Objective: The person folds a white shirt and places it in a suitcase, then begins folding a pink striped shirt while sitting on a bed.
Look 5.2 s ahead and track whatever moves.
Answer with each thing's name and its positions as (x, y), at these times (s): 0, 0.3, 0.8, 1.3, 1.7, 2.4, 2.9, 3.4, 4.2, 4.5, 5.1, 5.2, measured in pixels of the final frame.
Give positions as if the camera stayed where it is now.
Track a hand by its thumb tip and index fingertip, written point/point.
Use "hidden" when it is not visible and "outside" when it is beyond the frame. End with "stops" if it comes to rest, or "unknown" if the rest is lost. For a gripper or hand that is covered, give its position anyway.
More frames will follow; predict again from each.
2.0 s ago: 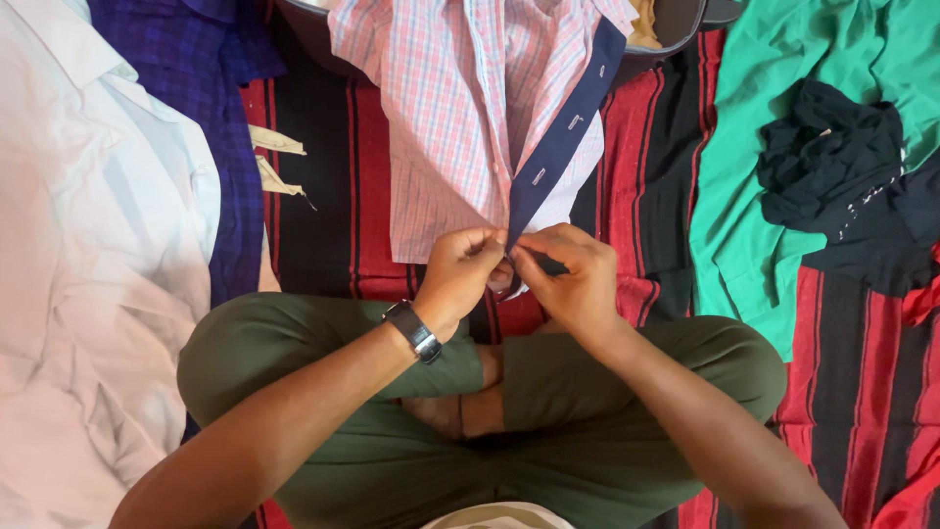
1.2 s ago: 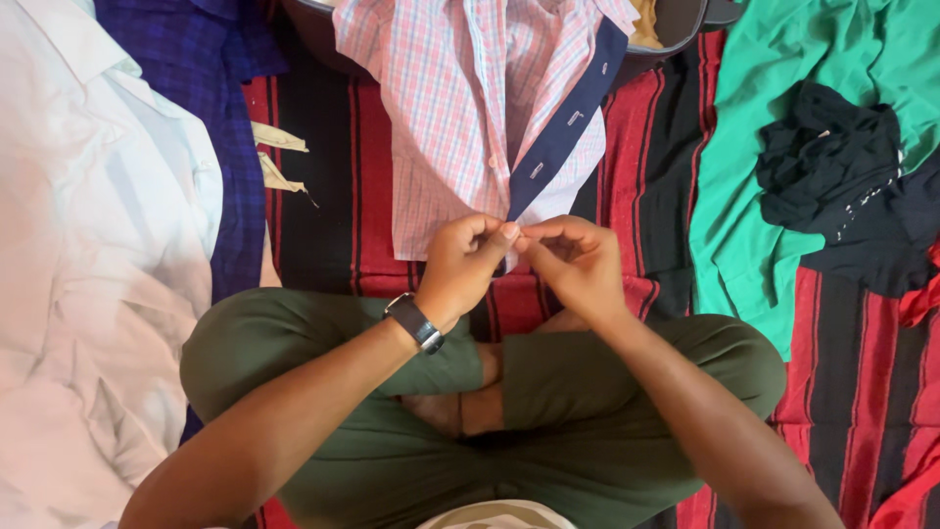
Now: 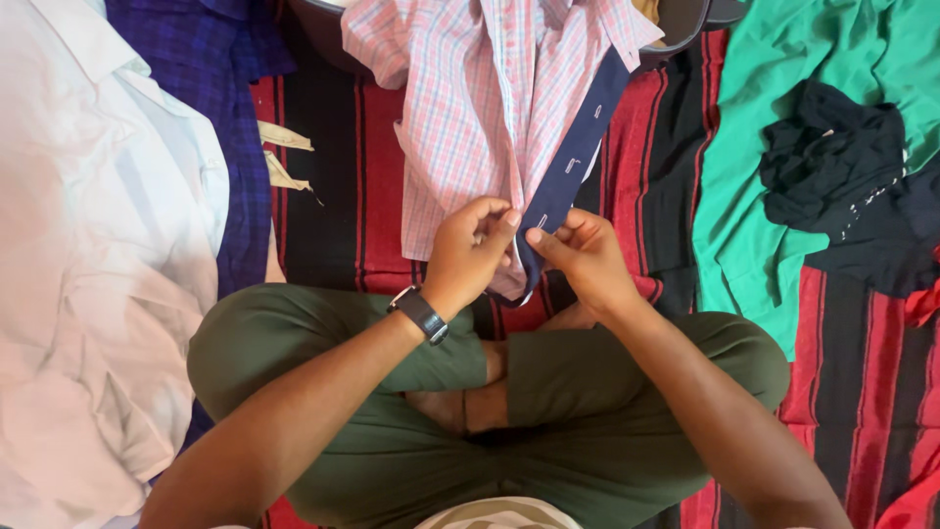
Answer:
left hand: (517, 215)/(516, 216) (510, 214)/(510, 218) (515, 216)/(508, 224) (521, 223)/(523, 225) (522, 226)/(520, 228) (523, 233)/(523, 240) (526, 237)/(519, 248) (526, 222)/(524, 231) (509, 209)/(512, 199) (519, 220)/(519, 219) (519, 217)/(510, 226) (517, 218)/(509, 226)
right hand: (535, 234)/(529, 224) (543, 227)/(538, 237) (534, 236)/(542, 234) (533, 235)/(546, 243) (531, 239)/(539, 243) (538, 245)/(538, 242) (524, 247)/(531, 240) (539, 231)/(536, 234) (543, 227)/(545, 220) (537, 237)/(530, 230) (549, 223)/(568, 227) (538, 232)/(557, 234)

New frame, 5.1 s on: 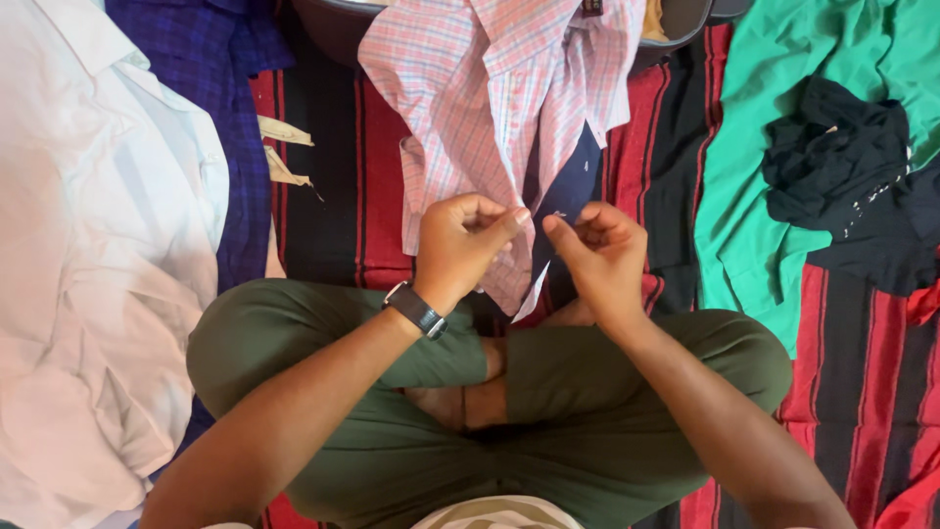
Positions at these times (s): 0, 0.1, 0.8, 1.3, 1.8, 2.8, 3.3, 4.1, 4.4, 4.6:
pink striped shirt: (499, 132) (498, 133) (479, 163) (474, 167) (475, 168) (477, 170) (477, 177) stops
left hand: (523, 215)/(514, 223) (522, 215)/(513, 224) (522, 224)/(525, 228) (521, 222)/(520, 230) (522, 231)/(521, 240) (521, 227)/(519, 218) (537, 272)/(534, 261) (520, 226)/(510, 226) (515, 216)/(510, 226) (527, 222)/(517, 228)
right hand: (553, 221)/(573, 224) (542, 230)/(561, 232) (534, 238)/(542, 241) (533, 241)/(542, 243) (539, 244)/(538, 238) (538, 233)/(530, 234) (560, 216)/(562, 218) (540, 232)/(529, 219) (541, 230)/(522, 236) (546, 228)/(526, 240)

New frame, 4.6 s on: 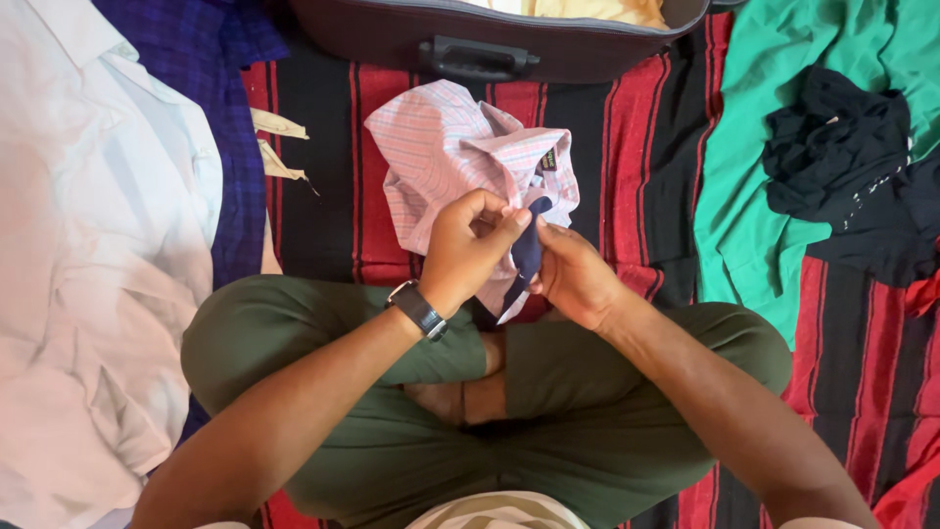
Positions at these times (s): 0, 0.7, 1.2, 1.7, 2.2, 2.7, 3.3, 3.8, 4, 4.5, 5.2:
left hand: (525, 215)/(515, 221) (517, 214)/(507, 214) (525, 225)/(505, 229) (531, 232)/(514, 234) (522, 224)/(524, 222) (522, 226)/(522, 225) (522, 226)/(527, 227) (524, 224)/(522, 234) (525, 218)/(525, 232) (518, 219)/(523, 229) (528, 224)/(534, 243)
right hand: (544, 221)/(524, 233) (560, 221)/(582, 214) (542, 235)/(558, 210) (553, 223)/(575, 212) (536, 233)/(567, 233) (534, 236)/(562, 234) (535, 237)/(557, 227) (532, 232)/(570, 228) (537, 232)/(575, 230) (540, 229)/(567, 222) (555, 209)/(556, 199)

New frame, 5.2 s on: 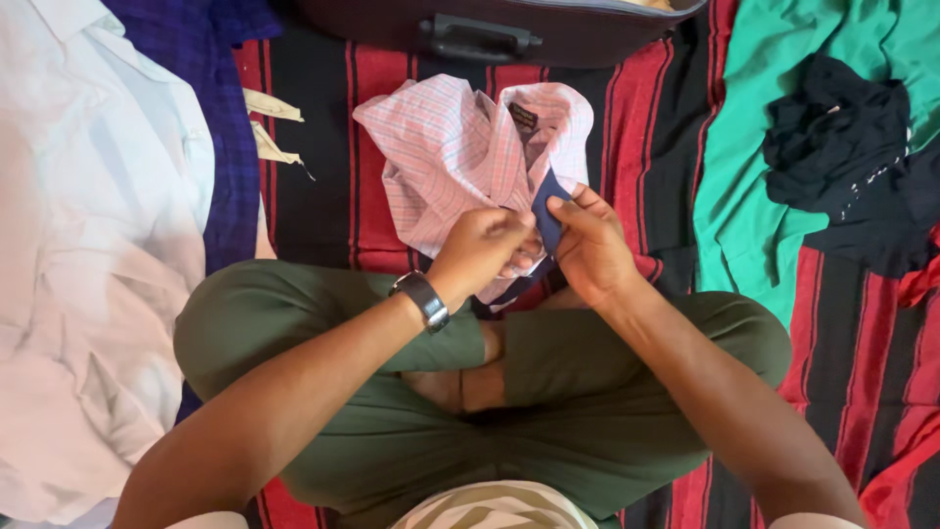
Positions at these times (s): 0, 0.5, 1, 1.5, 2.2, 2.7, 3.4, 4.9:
left hand: (529, 218)/(535, 237) (498, 192)/(493, 199) (499, 199)/(504, 188) (522, 194)/(524, 193) (504, 194)/(489, 203) (528, 210)/(524, 213) (532, 214)/(534, 217) (530, 212)/(520, 227)
right hand: (557, 202)/(557, 192) (552, 210)/(552, 192) (538, 220)/(555, 211) (530, 231)/(543, 192) (587, 177)/(600, 194) (546, 214)/(564, 222) (543, 222)/(554, 217) (527, 228)/(536, 215)

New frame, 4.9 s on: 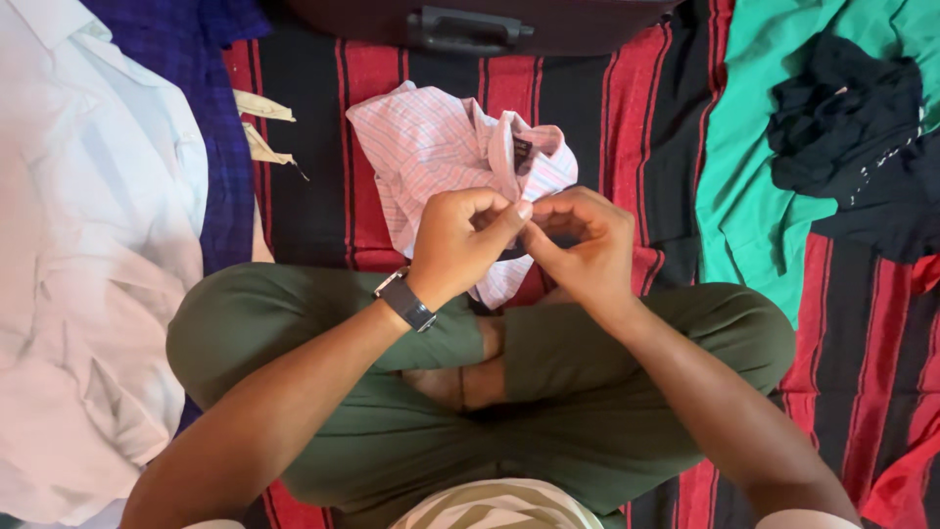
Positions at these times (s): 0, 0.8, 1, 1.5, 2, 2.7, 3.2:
pink striped shirt: (467, 170) (461, 167) (473, 173) (479, 174) (483, 177) (484, 186) (486, 190)
left hand: (528, 208)/(519, 223) (516, 196)/(515, 198) (533, 241)/(539, 234) (512, 166)/(469, 132) (468, 177)/(473, 107) (492, 171)/(472, 166) (468, 176)/(453, 173)
right hand: (525, 224)/(535, 210) (546, 191)/(536, 190) (625, 154)/(556, 165) (546, 217)/(532, 170) (579, 223)/(538, 207) (592, 172)/(591, 160) (602, 181)/(595, 166)

